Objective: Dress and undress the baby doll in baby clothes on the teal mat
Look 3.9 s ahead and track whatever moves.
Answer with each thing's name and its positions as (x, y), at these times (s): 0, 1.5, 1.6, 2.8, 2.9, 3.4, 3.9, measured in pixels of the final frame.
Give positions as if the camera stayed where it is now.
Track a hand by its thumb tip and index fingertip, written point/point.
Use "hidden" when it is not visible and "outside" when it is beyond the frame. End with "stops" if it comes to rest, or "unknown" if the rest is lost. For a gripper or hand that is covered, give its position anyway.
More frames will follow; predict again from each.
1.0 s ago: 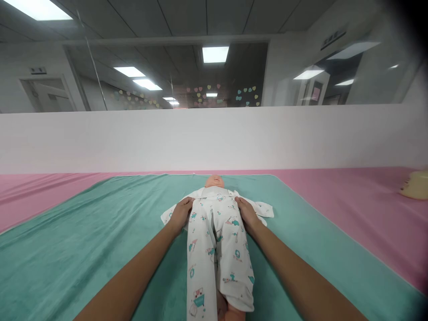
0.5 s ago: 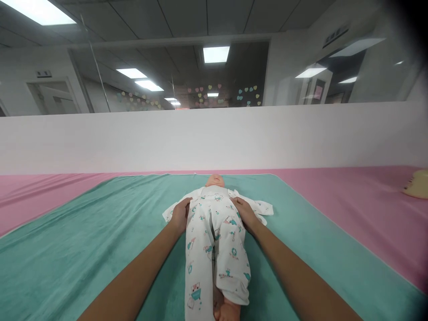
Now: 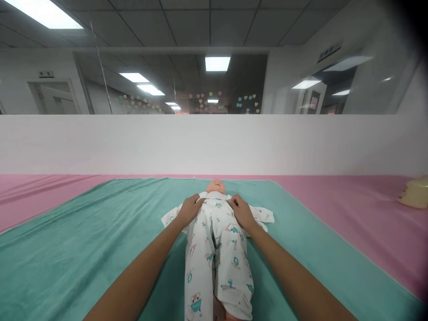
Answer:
baby doll: (215, 209) (217, 206) (217, 207) (221, 215) stops
left hand: (205, 198)/(200, 206) (201, 211)/(200, 210) (200, 211)/(201, 209) (223, 258)/(225, 262) (227, 267)/(224, 271) (248, 313)/(236, 293) (236, 312)/(239, 315)
right hand: (230, 201)/(232, 206) (233, 210)/(234, 208) (232, 210)/(233, 208) (256, 298)/(246, 291) (255, 300)/(245, 295) (251, 304)/(252, 312) outside

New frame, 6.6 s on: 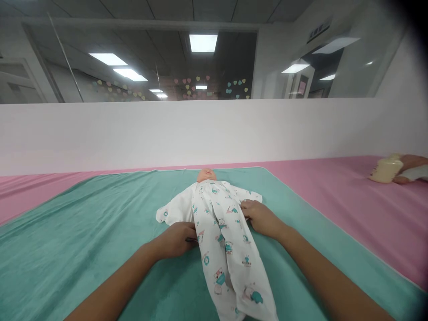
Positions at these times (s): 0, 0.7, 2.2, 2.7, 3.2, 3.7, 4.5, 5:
white patterned baby shirt: (209, 194) (210, 195) (212, 194) (203, 197) (202, 196) (217, 199) (219, 204) (213, 203)
right hand: (251, 217)/(246, 224) (254, 219)/(253, 228) (256, 202)/(250, 199) (211, 196)/(213, 200) (202, 207)/(202, 191) (231, 196)/(227, 191) (237, 195)/(234, 195) (237, 205)/(243, 213)

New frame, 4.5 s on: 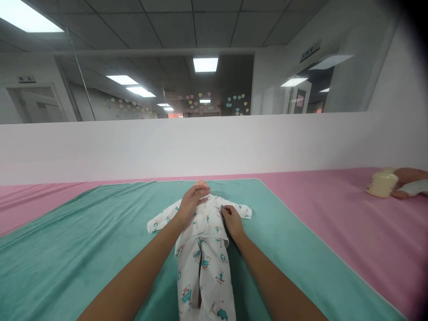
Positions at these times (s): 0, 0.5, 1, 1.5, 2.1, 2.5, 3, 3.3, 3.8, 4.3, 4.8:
white patterned baby pants: (204, 272) (204, 272) (204, 272) (204, 272) (204, 272) (204, 272) (192, 267) (194, 268) stops
left hand: (203, 191)/(208, 189) (169, 218)/(169, 210) (155, 218)/(154, 217) (144, 218)/(144, 216) (143, 215)/(142, 213) (179, 265)/(176, 262) (174, 319)/(179, 308) outside/(190, 307) outside/(182, 314) outside/(190, 303) (174, 318)/(178, 312)
right hand: (222, 208)/(221, 208) (220, 218)/(226, 226) (244, 207)/(248, 212) (248, 206)/(250, 207) (252, 206)/(252, 204) (222, 224)/(229, 235) outside/(190, 316) outside/(198, 316) outside/(203, 320) outside/(199, 317) outside/(199, 320)

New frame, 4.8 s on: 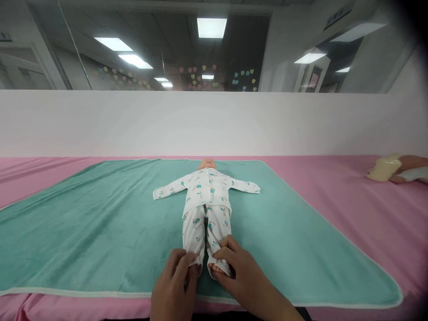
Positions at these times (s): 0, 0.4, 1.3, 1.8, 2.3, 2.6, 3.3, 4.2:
white patterned baby pants: (207, 231) (206, 236) (206, 241) stops
left hand: (193, 264)/(196, 260) (188, 298)/(201, 289) (193, 270)/(206, 255) (203, 179)/(205, 179) (206, 190)/(205, 189) (203, 192)/(204, 189) (198, 183)/(197, 185) (207, 181)/(206, 181)
right hand: (217, 270)/(215, 266) (229, 285)/(214, 286) (228, 273)/(225, 277) (214, 180)/(211, 179) (209, 187)/(206, 185) (209, 187)/(202, 187) (205, 189)/(208, 190) (214, 179)/(214, 181)

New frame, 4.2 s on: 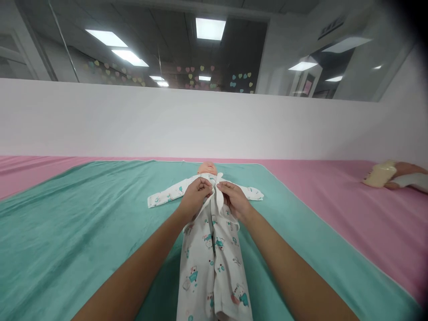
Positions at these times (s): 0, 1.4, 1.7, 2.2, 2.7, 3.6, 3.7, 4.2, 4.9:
left hand: (212, 188)/(211, 189) (211, 191)/(208, 190) (210, 190)/(209, 190) (212, 192)/(208, 191) (207, 196)/(207, 193) stops
right hand: (219, 187)/(218, 188) (214, 190)/(214, 194) (214, 193)/(213, 193) (211, 200)/(211, 197) (214, 200)/(210, 194) (212, 196)/(211, 196) (212, 195)/(211, 196) (210, 197)/(210, 197) (210, 199)/(209, 198)

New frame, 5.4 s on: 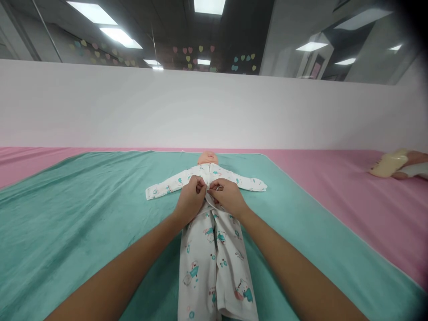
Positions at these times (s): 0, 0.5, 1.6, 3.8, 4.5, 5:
left hand: (205, 187)/(204, 188) (205, 187)/(205, 187) (210, 191)/(211, 184) (211, 164)/(208, 170) (214, 168)/(211, 172) (214, 169)/(210, 173)

